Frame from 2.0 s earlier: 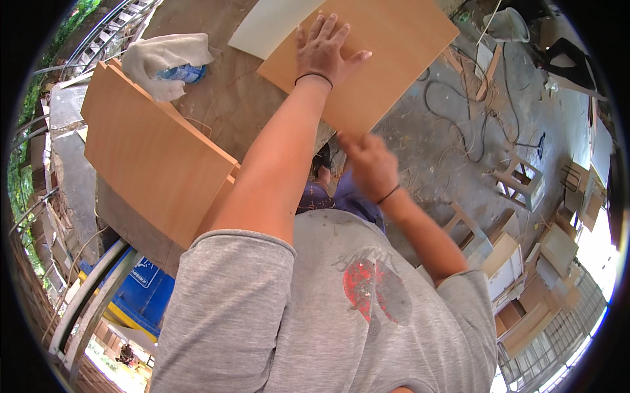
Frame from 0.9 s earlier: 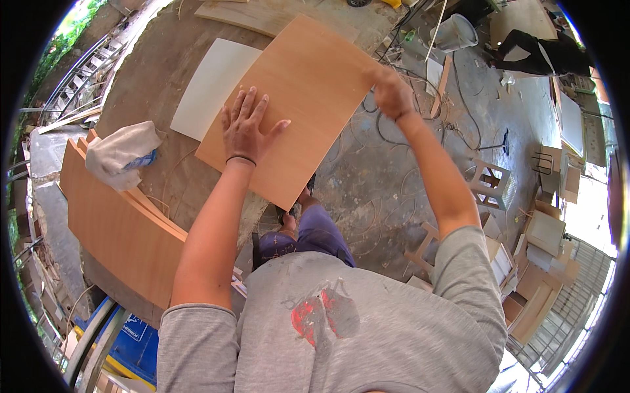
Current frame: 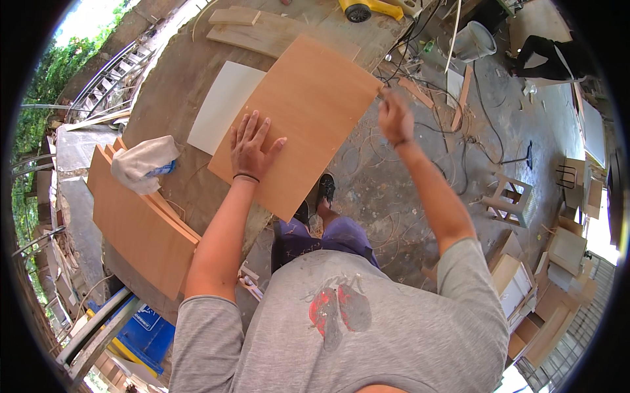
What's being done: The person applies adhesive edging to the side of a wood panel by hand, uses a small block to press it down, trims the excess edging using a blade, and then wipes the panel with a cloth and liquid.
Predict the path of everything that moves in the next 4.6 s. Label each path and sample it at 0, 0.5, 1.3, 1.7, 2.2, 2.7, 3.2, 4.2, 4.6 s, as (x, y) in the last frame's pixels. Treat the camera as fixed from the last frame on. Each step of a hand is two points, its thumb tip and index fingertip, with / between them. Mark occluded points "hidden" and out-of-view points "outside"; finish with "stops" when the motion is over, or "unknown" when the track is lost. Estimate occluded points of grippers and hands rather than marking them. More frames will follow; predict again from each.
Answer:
wood-grain panel: (300, 123) (303, 125) (301, 124) (307, 122) (315, 115) (305, 115) (299, 118) (296, 116) (293, 123)
small metal blade: (383, 88) (373, 103) (393, 72) (322, 162) (299, 195) (334, 218) (315, 213) (337, 202) (375, 139)
left hand: (281, 140)/(267, 121) (285, 140)/(271, 119) (287, 137)/(273, 117) (291, 136)/(277, 114) (296, 130)/(283, 111) (292, 185)/(292, 156) (284, 209)/(297, 167) (294, 203)/(300, 213) (289, 218)/(292, 224)
right hand: (379, 110)/(376, 98) (366, 120)/(360, 111) (391, 86)/(386, 73) (330, 172)/(320, 158) (305, 208)/(297, 196) (333, 223)/(337, 206) (319, 220)/(317, 202) (334, 209)/(338, 193) (370, 142)/(372, 129)

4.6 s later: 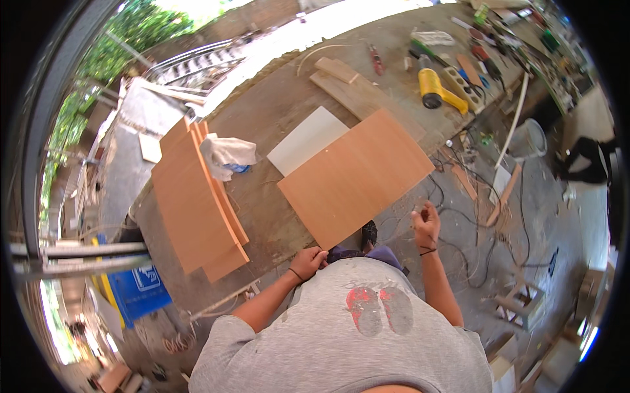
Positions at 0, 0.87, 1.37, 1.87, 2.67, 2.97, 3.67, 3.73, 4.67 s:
off-white cloth: (226, 154) (227, 153) (246, 142) (357, 180) (428, 149) (389, 167) (401, 183) (400, 183) (375, 188)
plastic bottle with blue cap: (237, 167) (231, 170) (251, 154) (354, 208) (363, 186) (366, 185) (372, 188) (371, 188) (351, 203)
small metal blade: (416, 210) (374, 161) (388, 128) (401, 95) stops
left hand: (325, 252)/(324, 258) (247, 169)/(217, 165) (255, 143)/(229, 133) (372, 188)/(340, 155) (367, 210)/(348, 181) (361, 214)/(348, 182) (351, 214)/(343, 186) (351, 214)/(342, 185) (342, 228)/(328, 206)
right hand: (412, 212)/(417, 202) (371, 165)/(369, 152) (414, 187)/(412, 174) (366, 192)/(356, 164) (435, 134)/(429, 123) (399, 162)/(393, 150) (413, 158)/(396, 155) (412, 157)/(395, 155) (375, 176)/(365, 170)

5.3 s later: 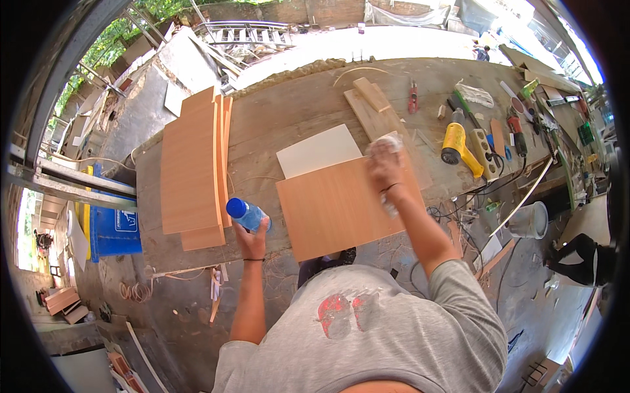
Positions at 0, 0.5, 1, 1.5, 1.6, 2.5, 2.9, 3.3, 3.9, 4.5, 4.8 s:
off-white cloth: (386, 152) (393, 149) (431, 174) (403, 194) (395, 194) (292, 182) (298, 193) (308, 211) (294, 182) (312, 220) (294, 187)
left hand: (270, 218)/(243, 208) (268, 226)/(242, 225) (298, 239)/(299, 246) (296, 237)/(300, 244) (292, 240)/(299, 245) (305, 250)/(317, 253) (301, 253)/(318, 251) (289, 241)/(318, 252) (310, 252)/(316, 253) (291, 233)/(315, 234) (284, 229)/(306, 230)
right hand: (366, 166)/(367, 149) (380, 160)/(387, 143) (402, 196)/(412, 180) (384, 216)/(391, 199) (389, 211)/(392, 200) (295, 207)/(286, 191) (297, 207)/(289, 189) (302, 224)/(294, 206) (294, 201)/(294, 179) (308, 241)/(302, 223) (294, 211)/(291, 192)

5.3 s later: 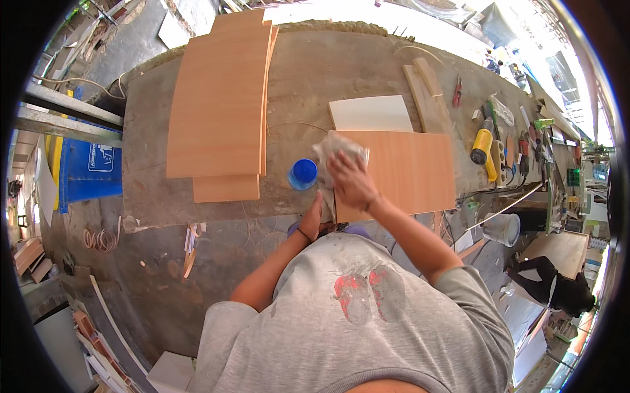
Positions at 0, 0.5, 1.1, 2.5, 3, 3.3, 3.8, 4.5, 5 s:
wood-grain panel: (396, 175) (392, 175) (402, 170) (385, 161) (384, 157) (387, 163) (385, 166) (380, 163) (379, 166)
off-white cloth: (338, 154) (332, 156) (335, 167) (404, 160) (418, 175) (451, 207) (442, 179) (440, 162) (441, 149)
left hand: (317, 192)/(332, 194) (323, 205)/(331, 206) (345, 222)/(343, 212) (374, 133)/(361, 123) (373, 130)/(361, 123) (370, 128)/(358, 121) (370, 125)/(357, 119) (363, 123)/(352, 121) (364, 122)/(353, 119)
right hand: (334, 184)/(329, 163) (327, 184)/(324, 159) (333, 203)/(326, 181) (406, 160)/(421, 146) (437, 182)/(445, 171) (471, 210)/(471, 214) (422, 176)/(438, 168) (419, 160)/(433, 147) (418, 147)/(431, 137)

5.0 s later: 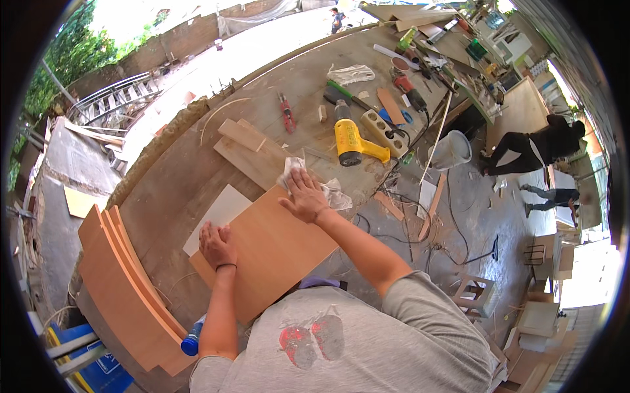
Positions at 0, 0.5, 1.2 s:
off-white cloth: (310, 183) (322, 189) (339, 209)
right hand: (285, 206)/(294, 179) (295, 207)/(307, 179) (316, 232)/(328, 201)

